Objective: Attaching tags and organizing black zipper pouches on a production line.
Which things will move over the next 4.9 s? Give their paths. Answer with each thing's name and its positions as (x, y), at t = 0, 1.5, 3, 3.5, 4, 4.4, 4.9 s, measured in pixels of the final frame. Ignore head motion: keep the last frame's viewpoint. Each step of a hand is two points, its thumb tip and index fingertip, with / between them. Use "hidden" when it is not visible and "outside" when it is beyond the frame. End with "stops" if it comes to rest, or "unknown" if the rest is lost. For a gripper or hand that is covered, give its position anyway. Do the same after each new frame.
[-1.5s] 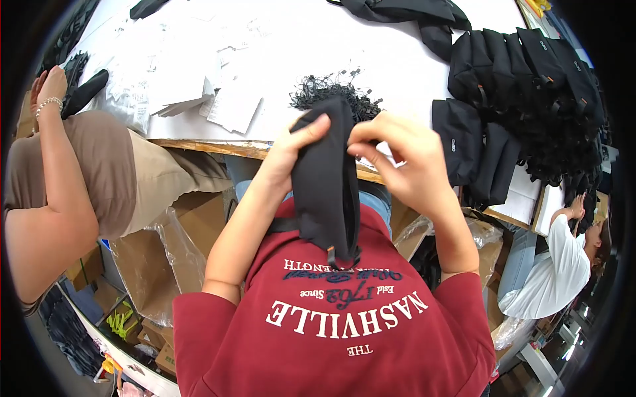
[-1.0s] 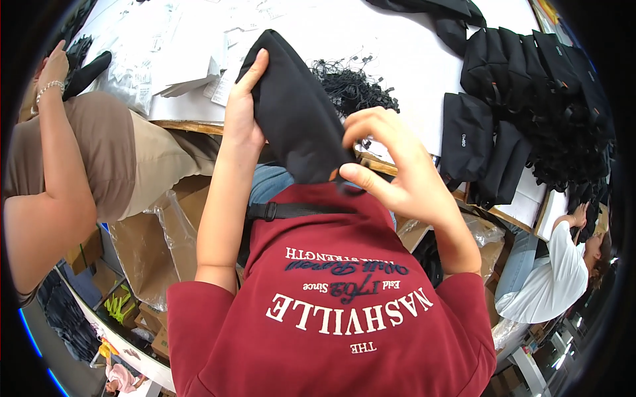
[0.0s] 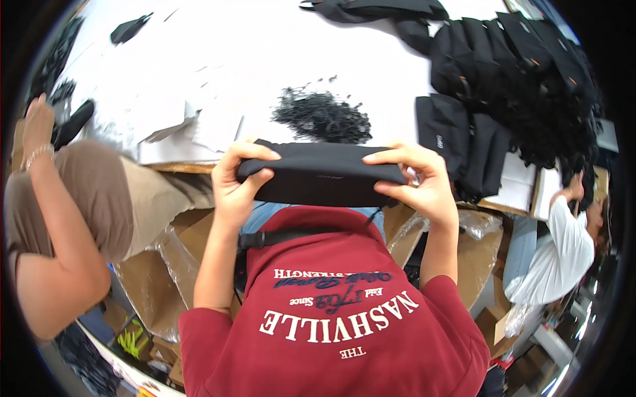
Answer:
black zipper pouch: (321, 175) (499, 162) stops
black zipper pouch: (373, 8) (373, 8) (373, 8) (373, 8) (368, 1) (365, 44) (356, 89)
dark hang tag with string: hidden (295, 186) (291, 152) (302, 175) (347, 143) (391, 120) (350, 142)
left hand: (275, 173)/(269, 159) (293, 196)/(285, 182) (283, 162)/(285, 145) (301, 150)/(301, 152) (333, 11)/(322, 4) (373, 71)/(364, 71) (339, 132)/(340, 124)
right hand: (377, 191)/(371, 164) (313, 191)/(309, 171) (306, 137)/(310, 128) (319, 153)/(317, 154) (361, 144)/(361, 148) (387, 119)/(385, 124) (357, 135)/(358, 129)

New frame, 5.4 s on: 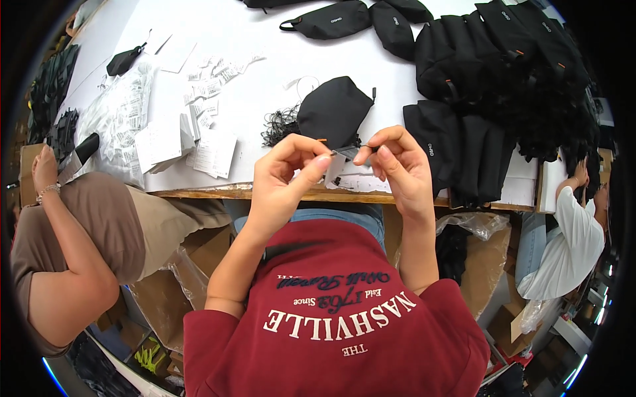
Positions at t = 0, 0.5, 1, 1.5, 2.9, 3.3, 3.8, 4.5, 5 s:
black zipper pouch: (334, 112) (334, 112) (334, 112) (334, 112) (316, 188) (309, 192) (303, 223) (281, 220) (289, 223)
dark hang tag with string: (344, 155) (339, 154) (338, 171) (378, 167) hidden hidden hidden (422, 168) (350, 145)
left hand: (325, 159)/(325, 156) (334, 172)/(331, 171) (333, 177)/(332, 176) (358, 201)/(355, 197) (301, 208)/(315, 200) (293, 219)/(310, 208) (302, 255)/(301, 244) (267, 245)/(263, 233) (282, 251)/(279, 237)
right hand: (377, 151)/(374, 146) (353, 163)/(356, 149) (349, 171)/(355, 164) (384, 144)/(375, 142) (342, 177)/(347, 169) (339, 177)/(343, 168) (343, 210)/(331, 190) (421, 173)/(423, 169) (355, 140)/(347, 154)

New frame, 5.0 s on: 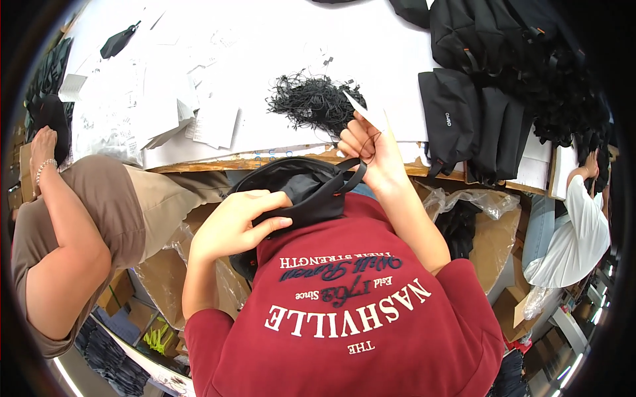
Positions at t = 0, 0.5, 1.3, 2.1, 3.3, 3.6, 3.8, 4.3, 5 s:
black zipper pouch: (296, 193) (312, 166) (331, 136) (299, 141) (285, 140) (292, 131) (303, 142) (304, 154) (346, 162)
left hand: (288, 224)/(285, 208) (303, 193)/(307, 178) (290, 40)/(284, 36) (264, 106)/(265, 90) (248, 75)/(262, 70) (235, 82)/(252, 71) (251, 156)/(233, 81) (278, 149)/(271, 120) (305, 193)/(311, 148)
right hand: (367, 104)/(359, 119) (320, 170)/(329, 159) (365, 175)/(367, 162) (344, 167)/(344, 154) (347, 199)/(345, 191) (350, 154)/(343, 132) (363, 145)/(346, 136) (362, 133)/(348, 112) (411, 171)/(401, 148)

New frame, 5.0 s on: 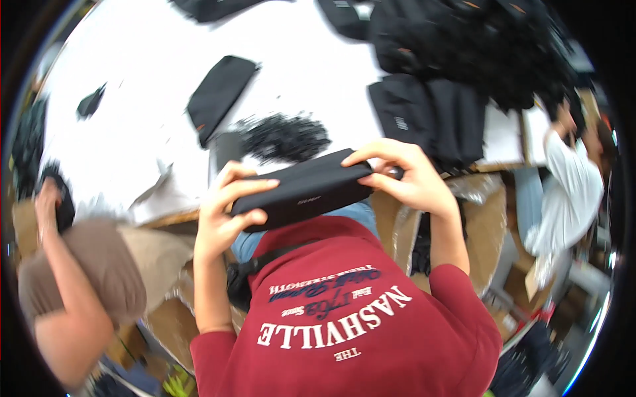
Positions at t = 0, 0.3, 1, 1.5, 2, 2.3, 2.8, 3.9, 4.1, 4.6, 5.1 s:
black zipper pouch: (306, 191) (487, 130) (494, 132) stops
black zipper pouch: (220, 94) (220, 94) (225, 83) (243, 78) (248, 154) (268, 191) (270, 202) (267, 237) (270, 231) (265, 231) (274, 232)
dark hang tag with string: (228, 149) (228, 149) (228, 149) (228, 149) hidden hidden hidden (321, 120) (333, 107) (329, 110) (286, 218)
left hand: (272, 226)/(271, 184) (217, 159)/(218, 137) (236, 100)/(225, 78) (224, 99)/(221, 88) (256, 173)/(228, 154) (266, 214)/(265, 191) (253, 226)/(242, 217) (276, 271)/(265, 259) (273, 258)/(268, 245) (255, 251)/(251, 239) (270, 243)/(271, 236)
right hand: (370, 184)/(355, 166) (502, 183)/(512, 171) (492, 162)/(503, 152) (408, 122)/(406, 115) (292, 146)/(290, 132) (284, 166)/(276, 159) (331, 225)/(312, 187) (319, 110)/(315, 127) (337, 94)/(324, 107) (339, 106)/(317, 102) (292, 233)/(312, 216)

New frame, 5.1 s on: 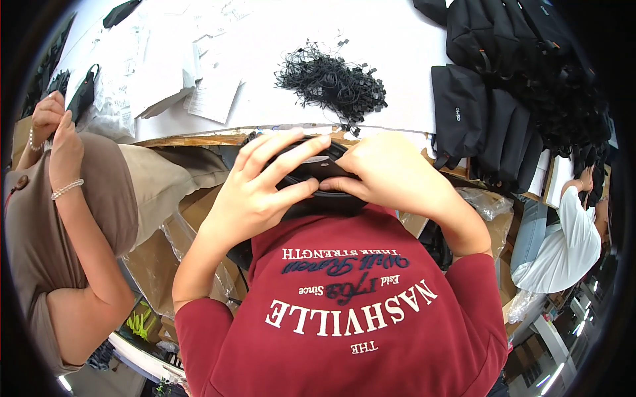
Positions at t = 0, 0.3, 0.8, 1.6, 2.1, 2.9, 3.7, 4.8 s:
black zipper pouch: (313, 179) (296, 175) (314, 168) (313, 105) (312, 139) (282, 138) (245, 102) (257, 111)
left hand: (300, 190)/(306, 183) (300, 191)/(299, 175) (247, 13)/(241, 8) (262, 96)/(260, 62) (271, 80)/(286, 62) (254, 48)/(276, 40) (186, 48)/(203, 29) (195, 55)/(213, 42)
right hand: (330, 185)/(354, 174) (334, 200)/(332, 173) (351, 193)/(345, 178) (362, 153)/(353, 134) (403, 122)/(401, 114) (339, 167)/(337, 156) (357, 139)/(335, 139) (360, 150)/(351, 145)

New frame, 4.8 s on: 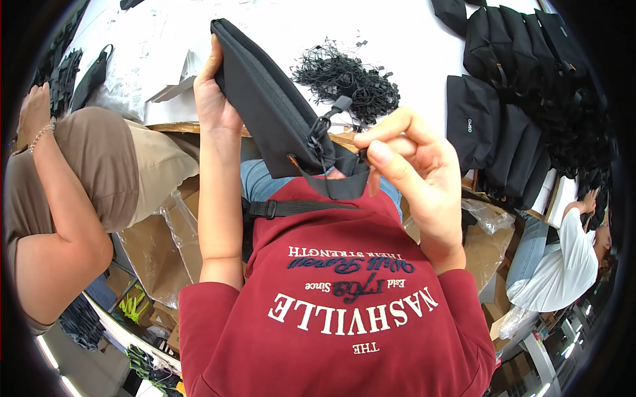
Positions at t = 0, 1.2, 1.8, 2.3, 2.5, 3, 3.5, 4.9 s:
black zipper pouch: (273, 104) (357, 176) (570, 202) (544, 189) (538, 168) (551, 190) stops
thin black tag string: hidden hidden (354, 33) (354, 33) (354, 33) (351, 35) outside (335, 109)
left hand: (212, 42)/(230, 31) (297, 155)/(296, 134) (168, 78)/(154, 61) (180, 75)/(153, 60) (181, 73)/(148, 66) (186, 61)/(145, 57) (183, 60)/(150, 55) (301, 105)/(315, 102)
right hand: (374, 154)/(365, 147) (385, 197)/(373, 158) (548, 223)/(560, 224) (539, 199)/(544, 196) (536, 157)/(539, 153) (359, 35)/(364, 34) outside (340, 114)/(344, 106)

